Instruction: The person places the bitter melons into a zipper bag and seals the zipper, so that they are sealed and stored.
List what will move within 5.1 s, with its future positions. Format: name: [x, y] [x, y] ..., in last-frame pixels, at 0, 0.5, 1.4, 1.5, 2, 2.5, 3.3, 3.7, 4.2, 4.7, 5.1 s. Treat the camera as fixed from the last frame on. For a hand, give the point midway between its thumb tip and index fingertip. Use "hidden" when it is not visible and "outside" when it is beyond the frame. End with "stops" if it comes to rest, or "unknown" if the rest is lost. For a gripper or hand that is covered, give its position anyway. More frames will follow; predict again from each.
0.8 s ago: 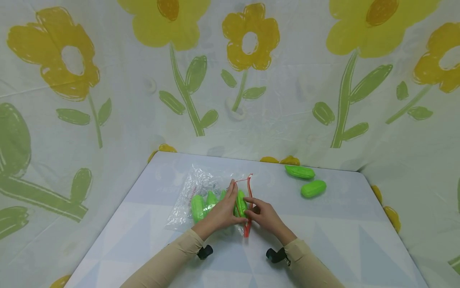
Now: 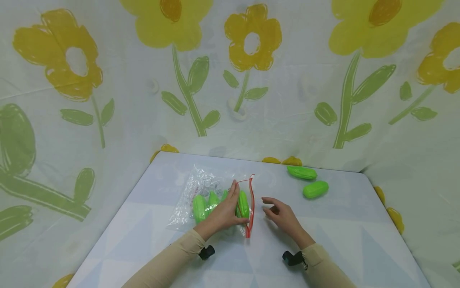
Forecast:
green bitter melon: [315, 190] [315, 190] [315, 190] [315, 189] [314, 189] [310, 192] [283, 210] [281, 210] [281, 209] [277, 209] [272, 208]
right hand: [261, 206] [284, 203] [315, 194] [316, 193] [314, 189] [309, 193] [283, 213] [281, 213] [280, 212] [278, 212] [273, 213]

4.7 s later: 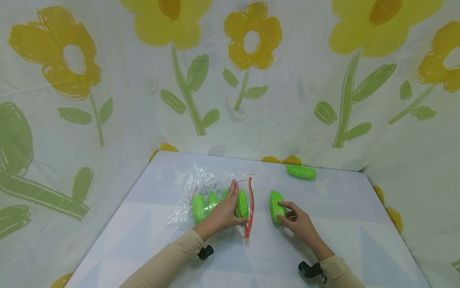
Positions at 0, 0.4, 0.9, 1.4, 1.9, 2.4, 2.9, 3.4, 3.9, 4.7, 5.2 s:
green bitter melon: [277, 208] [272, 208] [264, 207] [258, 206] [253, 206] [249, 207] [246, 206] stops
right hand: [277, 211] [273, 212] [265, 214] [259, 213] [253, 212] [248, 213] [246, 210] [246, 212] [247, 211] [265, 208] [280, 200]

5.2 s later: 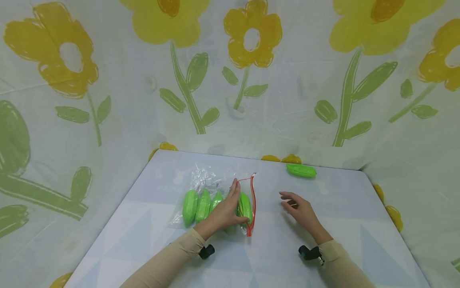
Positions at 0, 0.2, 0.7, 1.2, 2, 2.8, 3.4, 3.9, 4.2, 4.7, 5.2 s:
green bitter melon: [301, 171] [301, 171] [301, 171] [301, 171] [301, 170] [300, 170] [301, 172] [300, 177] [298, 181] [295, 189] [291, 198]
right hand: [280, 199] [284, 195] [295, 185] [304, 180] [308, 175] [303, 174] [304, 175] [301, 181] [299, 186] [297, 194] [293, 203]

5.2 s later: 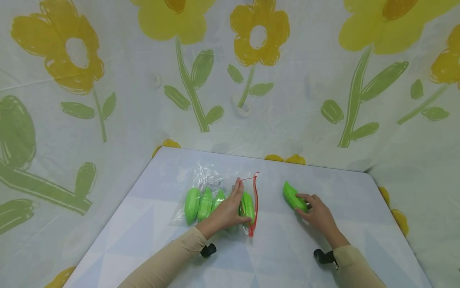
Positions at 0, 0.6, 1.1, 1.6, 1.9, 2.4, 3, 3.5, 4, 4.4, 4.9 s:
green bitter melon: [295, 198] [289, 207] [289, 207] [286, 206] [280, 206] [271, 209] [265, 215] [264, 215] [265, 206] [263, 201] [258, 197]
right hand: [296, 204] [291, 213] [290, 213] [289, 211] [284, 213] [275, 216] [270, 221] [270, 221] [269, 211] [268, 205] [261, 200]

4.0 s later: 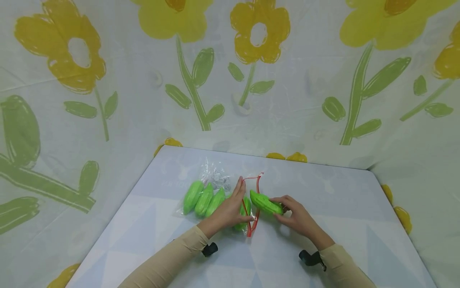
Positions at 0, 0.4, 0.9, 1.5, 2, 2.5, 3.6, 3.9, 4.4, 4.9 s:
green bitter melon: [267, 204] [264, 198] [260, 195] [254, 191] [250, 190] [245, 190] [242, 191] stops
right hand: [271, 209] [269, 203] [262, 198] [257, 194] [253, 193] [250, 195] [255, 194] [253, 195] [257, 195] [262, 195]

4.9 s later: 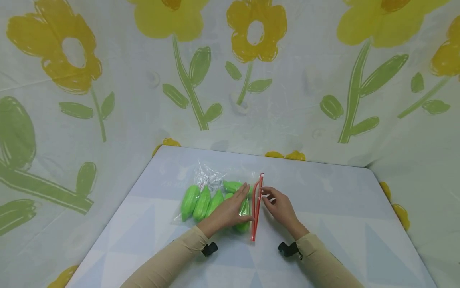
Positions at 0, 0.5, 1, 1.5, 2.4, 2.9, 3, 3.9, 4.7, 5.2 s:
left hand: [251, 202] [246, 189] [254, 174] [258, 172] [257, 170] [260, 173] [260, 173] [255, 173] stops
right hand: [261, 194] [265, 185] [262, 176] [261, 176] [259, 178] [259, 182] [258, 181] [255, 180] [254, 193] [253, 202]

